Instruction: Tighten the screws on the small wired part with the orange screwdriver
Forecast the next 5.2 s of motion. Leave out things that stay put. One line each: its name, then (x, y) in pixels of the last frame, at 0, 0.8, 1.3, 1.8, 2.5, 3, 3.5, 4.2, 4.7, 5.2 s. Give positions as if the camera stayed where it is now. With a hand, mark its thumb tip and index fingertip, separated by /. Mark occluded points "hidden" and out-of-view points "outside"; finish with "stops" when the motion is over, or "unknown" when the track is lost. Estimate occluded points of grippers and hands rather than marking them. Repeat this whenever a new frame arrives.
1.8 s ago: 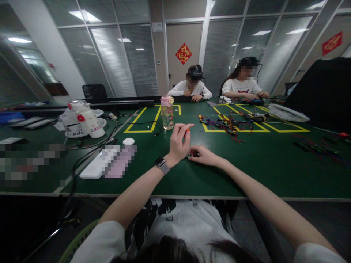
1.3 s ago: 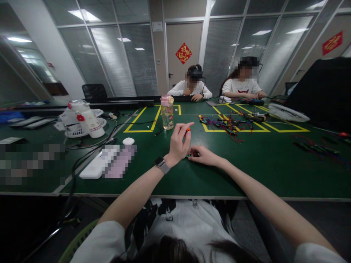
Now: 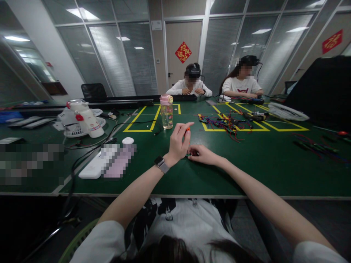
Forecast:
left hand: (188, 131)/(194, 124) (190, 131)/(194, 124) (192, 131)/(194, 125) (190, 131)/(194, 125) (189, 131)/(193, 122) (190, 131)/(194, 126) (188, 131)/(194, 122) (194, 132)/(195, 125) stops

